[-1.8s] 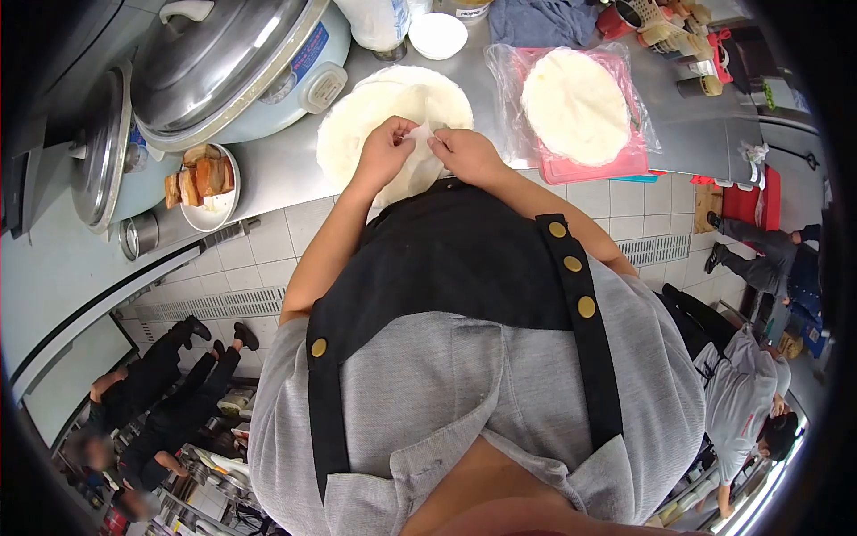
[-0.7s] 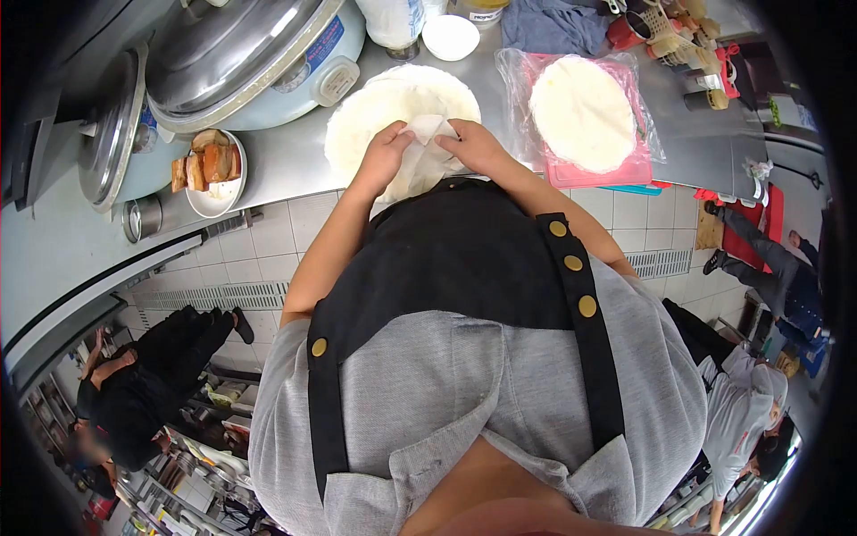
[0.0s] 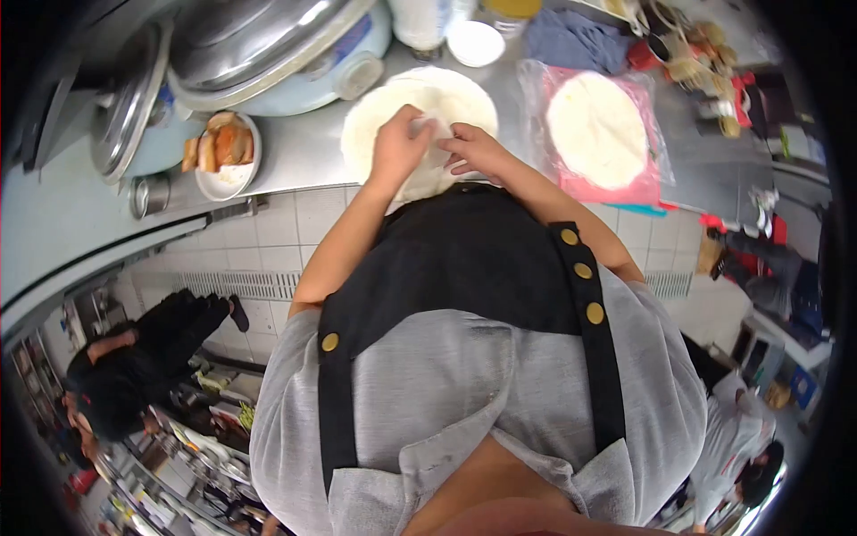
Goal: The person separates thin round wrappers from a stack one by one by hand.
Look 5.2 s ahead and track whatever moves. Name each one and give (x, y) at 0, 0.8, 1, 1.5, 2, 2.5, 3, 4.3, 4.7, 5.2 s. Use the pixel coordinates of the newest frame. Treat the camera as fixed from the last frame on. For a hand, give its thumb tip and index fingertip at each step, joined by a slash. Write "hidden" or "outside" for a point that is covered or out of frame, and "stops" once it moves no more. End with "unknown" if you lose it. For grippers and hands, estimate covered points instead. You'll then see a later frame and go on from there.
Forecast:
thin round white wrapper: (428, 163) (435, 152) (433, 149) (421, 149) (445, 144) (446, 150) (448, 154) (459, 156) (463, 153) (466, 153)
left hand: (434, 124)/(422, 124) (424, 149)/(425, 144) (433, 148)/(426, 138) (406, 128)/(402, 124) (435, 122)/(429, 124) (448, 133)/(444, 131) (438, 129)/(439, 134) (469, 149)/(460, 137) (455, 131)/(451, 130) (457, 134)/(460, 130)
right hand: (442, 142)/(438, 145) (429, 153)/(434, 160) (429, 147)/(432, 153) (442, 146)/(445, 155) (460, 138)/(470, 148) (467, 140)/(475, 147) (469, 144)/(483, 155) (475, 143)/(482, 150) (483, 145)/(494, 154) (489, 140)/(490, 147)

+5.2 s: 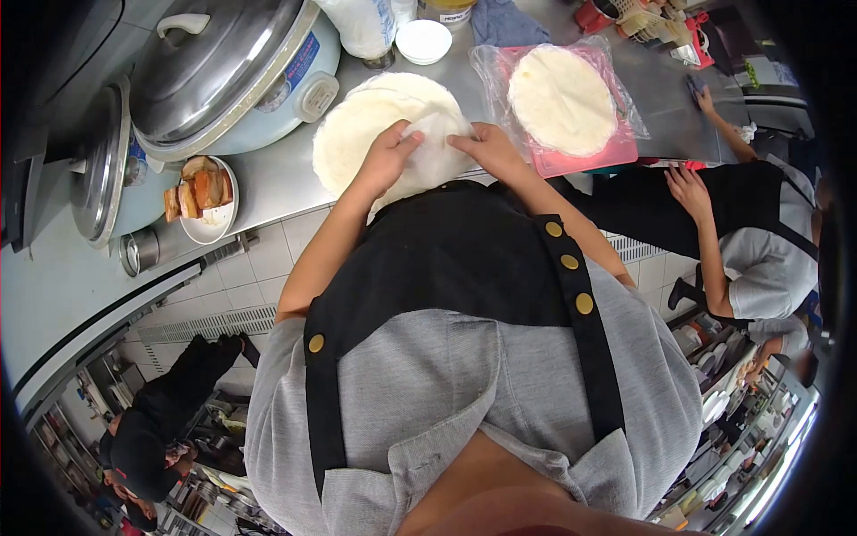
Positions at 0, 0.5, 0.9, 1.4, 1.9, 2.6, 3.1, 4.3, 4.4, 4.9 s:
thin round white wrapper: (434, 150) (444, 138) (459, 136) (464, 143) (452, 133) (501, 164) (610, 295) (640, 388) (643, 389) (653, 400)
left hand: (421, 134)/(424, 129) (418, 135)/(428, 122) (380, 121)/(377, 101) (396, 141)/(398, 121) (456, 130)/(447, 103) (501, 170)/(492, 146) (600, 296)/(607, 282) (641, 386)/(640, 384) (642, 388)/(642, 385) (651, 396)/(652, 397)
right hand: (454, 133)/(457, 139) (471, 122)/(472, 129) (523, 127)/(525, 133) (500, 152)/(511, 149) (464, 129)/(470, 122) (510, 162)/(516, 152) (603, 305)/(603, 306) (641, 387)/(634, 387) (642, 388)/(636, 388) (654, 401)/(647, 402)

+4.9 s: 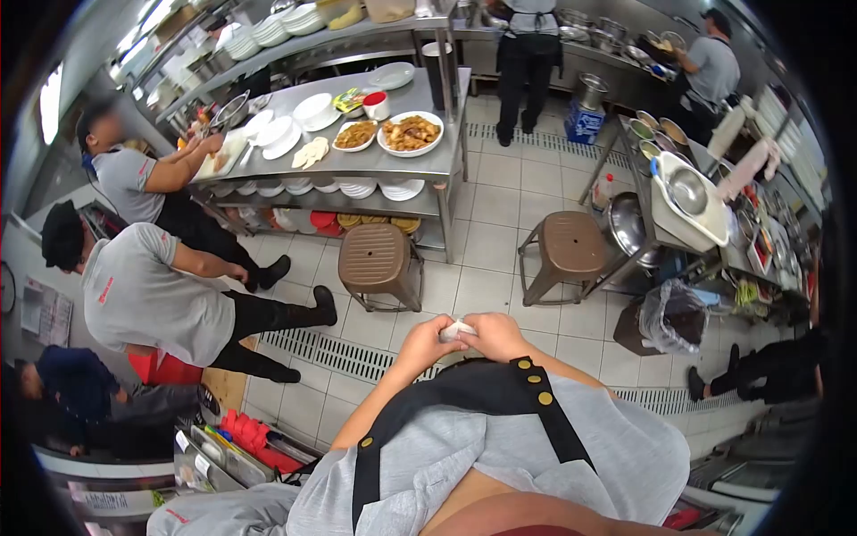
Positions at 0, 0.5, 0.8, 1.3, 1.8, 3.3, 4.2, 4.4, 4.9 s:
thin round white wrapper: (457, 331) (426, 276) (414, 307) (449, 405) (543, 495) outside outside outside outside
torn thin white wrapper: hidden hidden hidden hidden (566, 514) outside outside outside outside
left hand: (466, 348)/(456, 333) (427, 270)/(426, 280) (394, 300)/(406, 311) (460, 396)/(456, 405) (562, 517)/(560, 516) outside outside outside outside
right hand: (461, 337)/(468, 331) (428, 263)/(436, 267) (412, 306)/(417, 293) (454, 395)/(442, 393) (557, 501)/(548, 499) outside outside outside outside

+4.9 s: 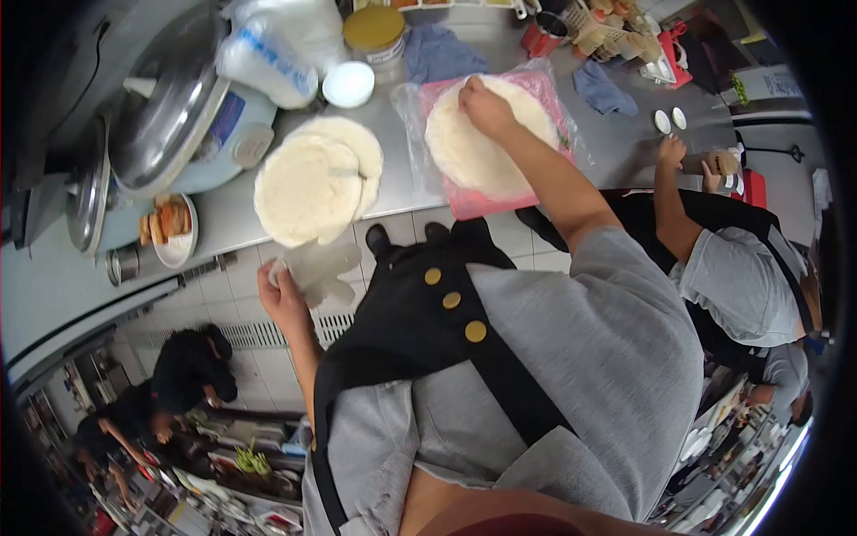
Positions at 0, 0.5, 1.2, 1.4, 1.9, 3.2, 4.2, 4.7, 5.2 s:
torn thin white wrapper: (319, 272) (332, 244) (443, 161) (439, 174) (411, 209) (223, 212) stops
left hand: (282, 266)/(282, 262) (312, 225)/(316, 220) (411, 109)/(423, 111) (398, 126)/(401, 123) (373, 223)/(360, 189) (309, 232)/(311, 204) (310, 176)/(312, 177) (310, 180)/(312, 183) (303, 184)/(297, 187)
right hand: (464, 109)/(465, 102) (471, 122)/(488, 89) (506, 132)/(462, 133) (505, 139)/(460, 136) (379, 188)/(379, 193) (346, 184)/(355, 184) (324, 176)/(328, 176) (320, 177)/(324, 180) (341, 186)/(352, 169)

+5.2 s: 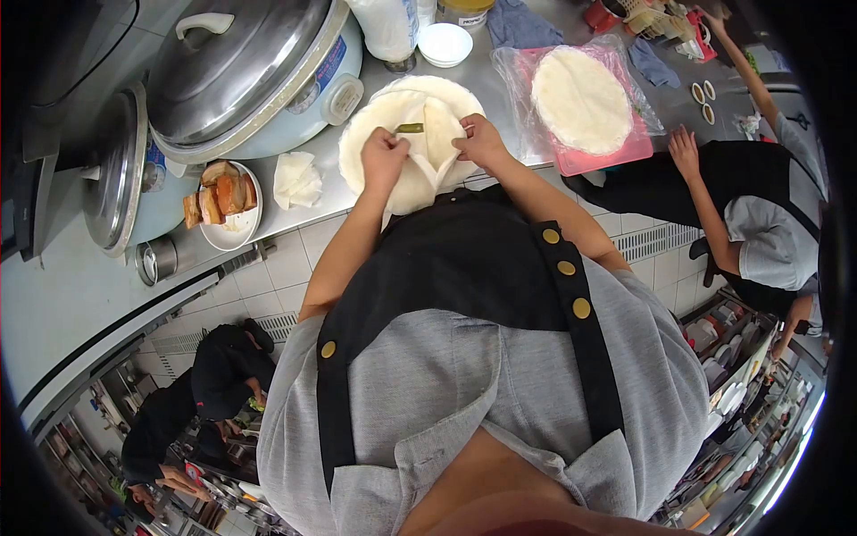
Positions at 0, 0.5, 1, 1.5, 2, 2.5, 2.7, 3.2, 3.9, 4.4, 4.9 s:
white wrapper layers with green leaf strip: (415, 150) (413, 155) (407, 151) (394, 168) (395, 177) (394, 163) (395, 161) (388, 147) (379, 135) stops
left hand: (405, 141)/(398, 145) (386, 169)/(395, 149) (398, 137)/(390, 120) (382, 221)/(380, 222) (373, 197)/(346, 190) (373, 191)/(359, 196) (368, 185)/(358, 183) (351, 159)/(343, 155) (344, 145)/(341, 138) (336, 183)/(324, 181) (386, 198)/(374, 172)
right hand: (449, 143)/(457, 127) (454, 134)/(459, 113) (422, 193)/(405, 187) (388, 173)/(380, 169) (377, 177)/(374, 168) (413, 215)/(385, 198) (417, 215)/(382, 196) (417, 214)/(380, 196) (391, 197)/(369, 178) (364, 174)/(337, 157) (350, 163)/(351, 151)

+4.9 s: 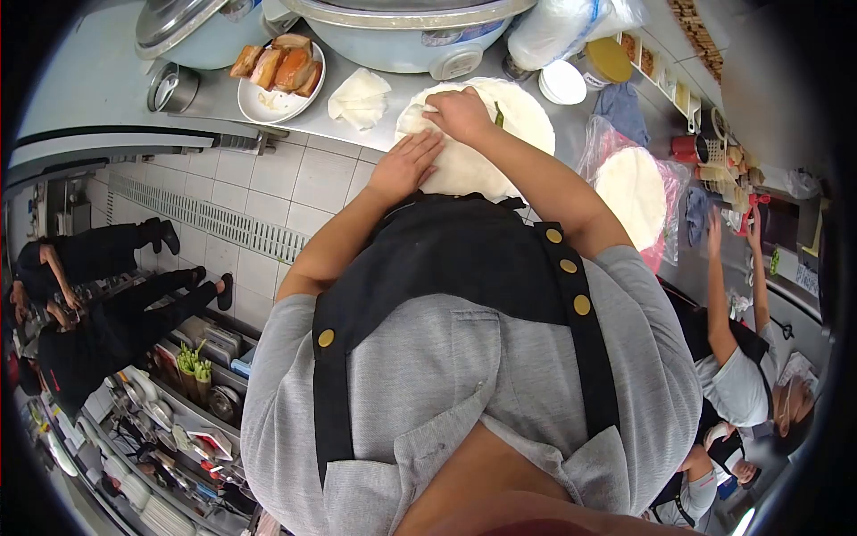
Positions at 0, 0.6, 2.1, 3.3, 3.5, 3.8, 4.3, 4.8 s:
white wrapper layers with green leaf strip: (465, 111) (475, 112) (510, 116) (569, 149) (533, 123) (508, 122) (496, 164) (504, 165)
left hand: (435, 167)/(442, 139) (432, 174)/(431, 140) (439, 147)/(444, 118) (515, 103)/(534, 110) (512, 99)/(520, 81) (503, 128)/(556, 123) (519, 180)/(515, 172) (510, 165)/(514, 165)
right hand: (425, 117)/(432, 108) (464, 97)/(477, 94) (557, 95)/(560, 100) (660, 169)/(641, 140) (590, 147)/(585, 139) (559, 149)/(534, 133) (526, 170)/(513, 162) (518, 175)/(513, 165)

